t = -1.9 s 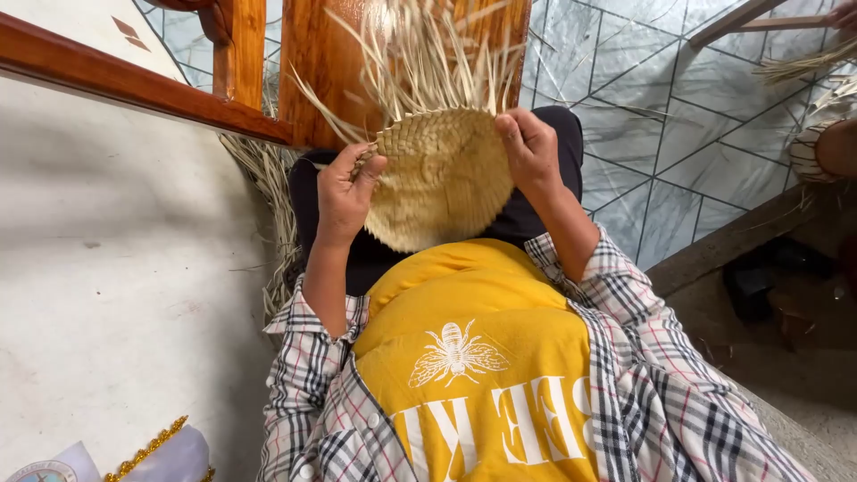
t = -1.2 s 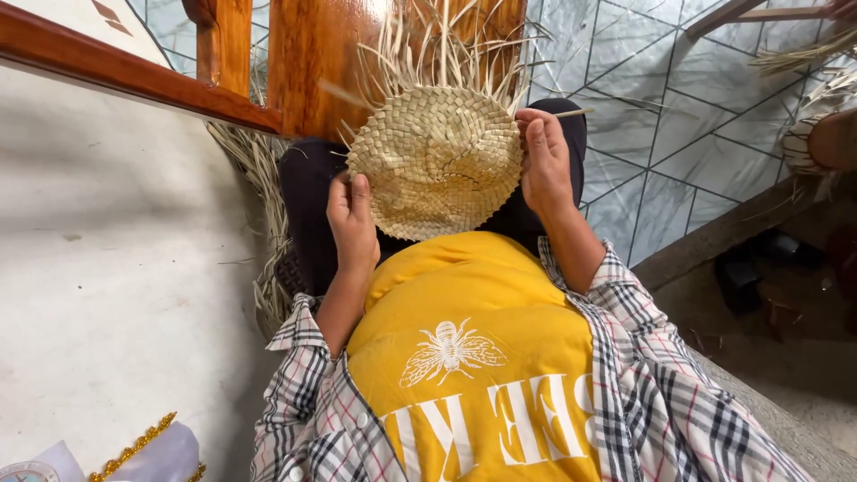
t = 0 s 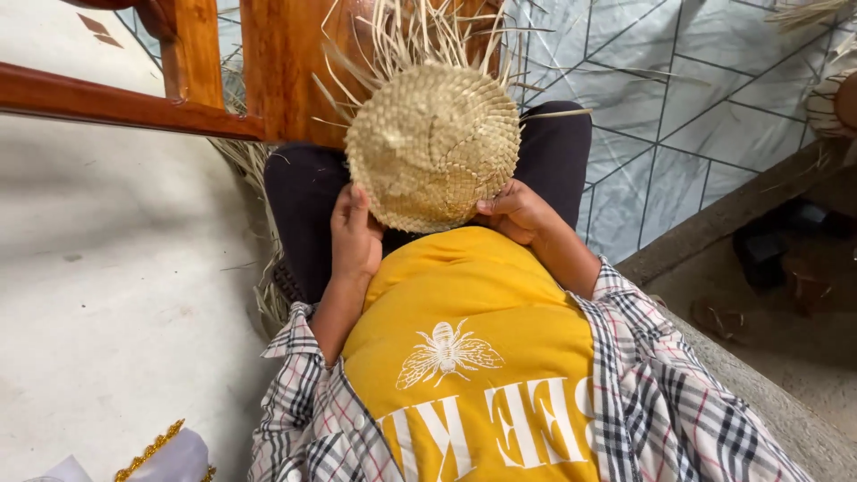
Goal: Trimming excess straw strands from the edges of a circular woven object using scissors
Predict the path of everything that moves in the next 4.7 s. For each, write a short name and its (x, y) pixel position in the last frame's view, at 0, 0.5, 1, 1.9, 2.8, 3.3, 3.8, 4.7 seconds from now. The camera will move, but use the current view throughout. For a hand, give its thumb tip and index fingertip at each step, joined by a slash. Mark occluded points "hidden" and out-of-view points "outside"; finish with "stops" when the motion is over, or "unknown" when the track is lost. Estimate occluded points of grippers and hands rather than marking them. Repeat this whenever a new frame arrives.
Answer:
round woven straw piece: (433, 146) (423, 152) (415, 147) (436, 130) (431, 142) (387, 161) (424, 128) (387, 168)
left hand: (361, 185)/(371, 184) (344, 165)/(352, 200) (337, 143)/(319, 131) (381, 145)/(384, 164) (360, 175)/(369, 186) (335, 207)/(318, 190) (339, 151)/(334, 138) (345, 150)/(326, 165)
right hand: (481, 207)/(474, 185) (484, 206)/(479, 185) (477, 151)/(491, 112) (527, 119)/(525, 112) (755, 98)/(735, 102) unknown

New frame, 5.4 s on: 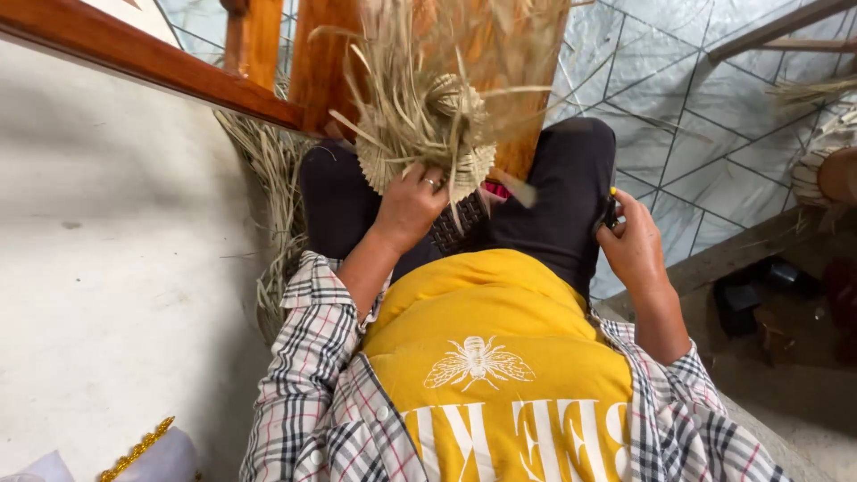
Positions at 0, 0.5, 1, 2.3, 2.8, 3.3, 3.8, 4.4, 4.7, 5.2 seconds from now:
round woven straw piece: (426, 131) (432, 126) (437, 122) (488, 147) (537, 163) (495, 167) (512, 155) (546, 150) stops
black-handled scissors: (612, 195) (605, 196) (607, 188) (583, 124) (594, 169) (591, 127) (619, 154) (609, 175) (606, 179) (607, 117)
left hand: (441, 182)/(443, 186) (367, 188)/(380, 185) (351, 130)/(341, 106) (453, 209)/(443, 216) (504, 131)/(548, 80) (440, 196)/(469, 169) (448, 176)/(464, 124) (539, 184)/(579, 174) (537, 178)/(558, 164) (542, 197)/(538, 192)
right hand: (604, 229)/(618, 193) (600, 222)/(611, 190) (601, 216)/(608, 186) (551, 144)/(576, 123) (550, 189)/(579, 169) (540, 173)/(577, 121) (563, 168)/(604, 147) (563, 192)/(591, 174) (557, 199)/(587, 179) (569, 159)/(590, 121)

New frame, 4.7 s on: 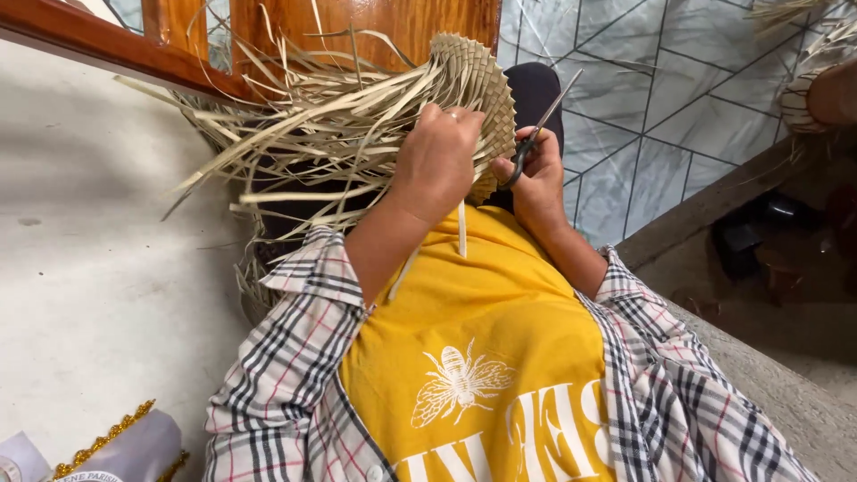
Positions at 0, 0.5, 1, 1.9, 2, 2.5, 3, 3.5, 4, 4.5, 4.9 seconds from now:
round woven straw piece: (466, 104) (466, 104) (434, 100) (435, 87) (431, 80) (435, 88) (441, 85) (455, 95) (464, 104) stops
black-handled scissors: (536, 133) (526, 65) (494, 93) (472, 101) (474, 100) (485, 98) (516, 114) (518, 179) (535, 190) (534, 199) (518, 192)
left hand: (462, 137)/(483, 121) (470, 157)/(466, 153) (421, 169)/(450, 146) (424, 140)/(424, 134) (424, 137)/(425, 130) (428, 118)/(437, 125) (445, 112)/(447, 113) (460, 135)/(461, 138) (469, 153)/(473, 157) (474, 154)/(471, 160) (463, 159)/(463, 165)
right hand: (489, 159)/(518, 135) (495, 115)/(510, 72) (453, 135)/(480, 94) (433, 148)/(456, 107) (441, 147)/(458, 106) (446, 135)/(472, 102) (491, 172)/(505, 119) (541, 222)/(513, 190) (565, 231)/(532, 203) (557, 239)/(531, 211) (538, 234)/(515, 197)

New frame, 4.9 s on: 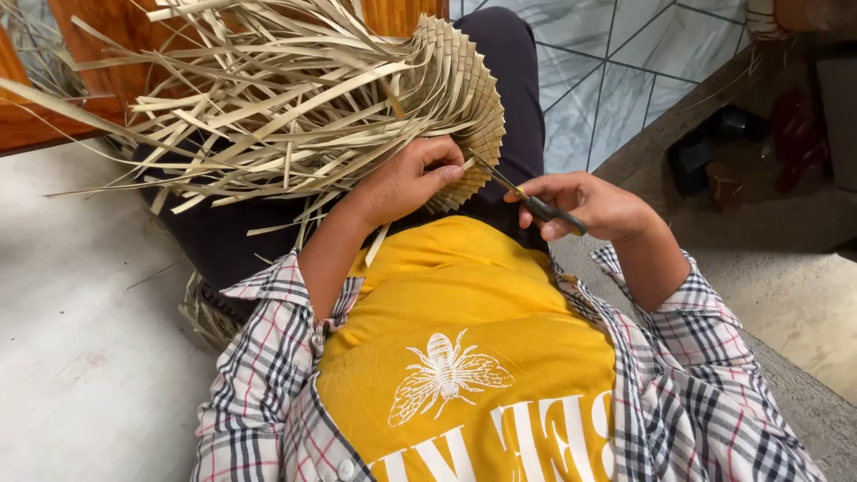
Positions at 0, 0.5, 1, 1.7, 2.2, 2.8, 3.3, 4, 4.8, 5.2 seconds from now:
black-handled scissors: (517, 191) (513, 184) (498, 179) (496, 180) (501, 183) (547, 122) (541, 119) (525, 126) (518, 120) (514, 114)
left hand: (457, 170)/(457, 176) (455, 157)/(461, 163) (459, 166)/(463, 164) (461, 171)/(467, 170) (465, 175)/(469, 173) (457, 158)/(465, 162) (441, 175)/(448, 167) (449, 168)/(445, 167) (446, 178)/(445, 173) (441, 167)/(433, 162)
right hand: (544, 237)/(514, 195) (543, 222)/(516, 192) (516, 223)/(504, 186) (513, 221)/(500, 184) (517, 225)/(504, 185) (504, 165)/(540, 122) (486, 157)/(528, 117) (472, 160)/(509, 122) (467, 160)/(499, 120) (467, 154)/(499, 113)

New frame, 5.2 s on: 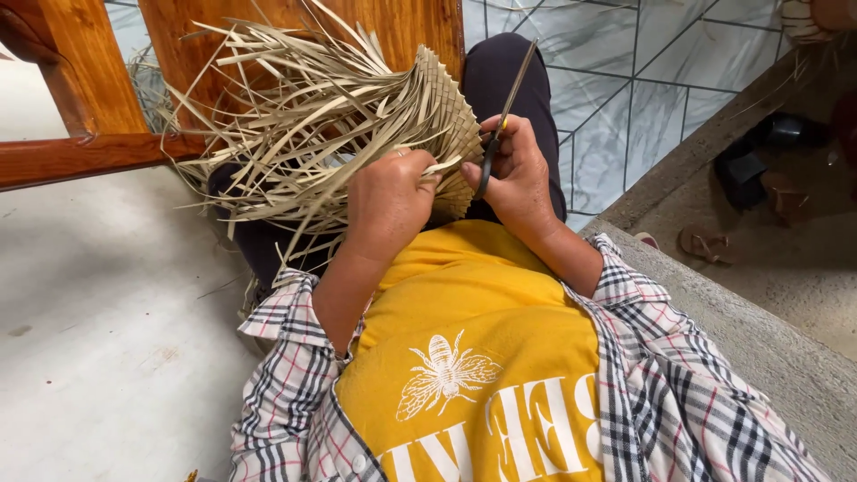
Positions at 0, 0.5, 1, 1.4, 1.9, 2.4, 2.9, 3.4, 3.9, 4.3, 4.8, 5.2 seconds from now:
round woven straw piece: (437, 123) (442, 124) (442, 124) (435, 123) (437, 119) (445, 127) (448, 130) (449, 133) (453, 135) (456, 135) (454, 136) (438, 134)
black-handled scissors: (499, 126) (500, 122) (498, 121) (497, 119) (495, 125) (532, 193) (538, 207) (517, 206) (505, 199) (504, 197) (508, 202) (526, 139)
left hand: (438, 179)/(431, 175) (408, 154)/(421, 167) (413, 147)/(422, 165) (430, 177)/(430, 182) (454, 169)/(453, 171) (453, 172)/(461, 171) (465, 177)/(467, 182) (465, 185)/(466, 191) (473, 190)/(470, 192) (471, 192)/(470, 194) (465, 195)/(466, 192) (455, 188)/(458, 191)
right hand: (459, 165)/(485, 127) (460, 164)/(485, 125) (460, 160)/(484, 123) (460, 160)/(483, 123) (458, 169)/(480, 127) (553, 245)/(526, 204) (566, 252)/(537, 222) (542, 250)/(513, 216) (523, 240)/(503, 214) (525, 236)/(505, 212) (527, 244)/(508, 217) (483, 200)/(506, 154)

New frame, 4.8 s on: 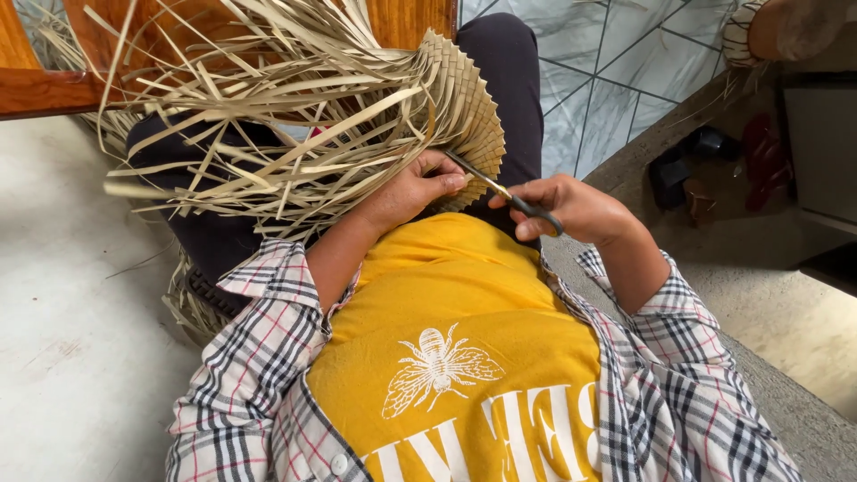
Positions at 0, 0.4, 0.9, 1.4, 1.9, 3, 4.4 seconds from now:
round woven straw piece: (454, 115) (443, 110) (437, 96) (444, 101) (435, 104) (442, 113) (439, 115)
black-handled scissors: (502, 191) (532, 128) (514, 98) (502, 108) (494, 123) (511, 201) (493, 183)
left hand: (460, 179)/(460, 177) (455, 171)/(456, 175) (441, 155)/(432, 153) (440, 153)/(442, 139) (442, 168)/(442, 168) (457, 179)/(455, 184) (453, 179)/(452, 178)
right hand: (518, 237)/(499, 207) (481, 187)/(509, 141) (471, 139)/(495, 107) (464, 154)/(483, 115) (462, 166)/(481, 128) (533, 250)/(506, 217) (509, 234)/(493, 202)

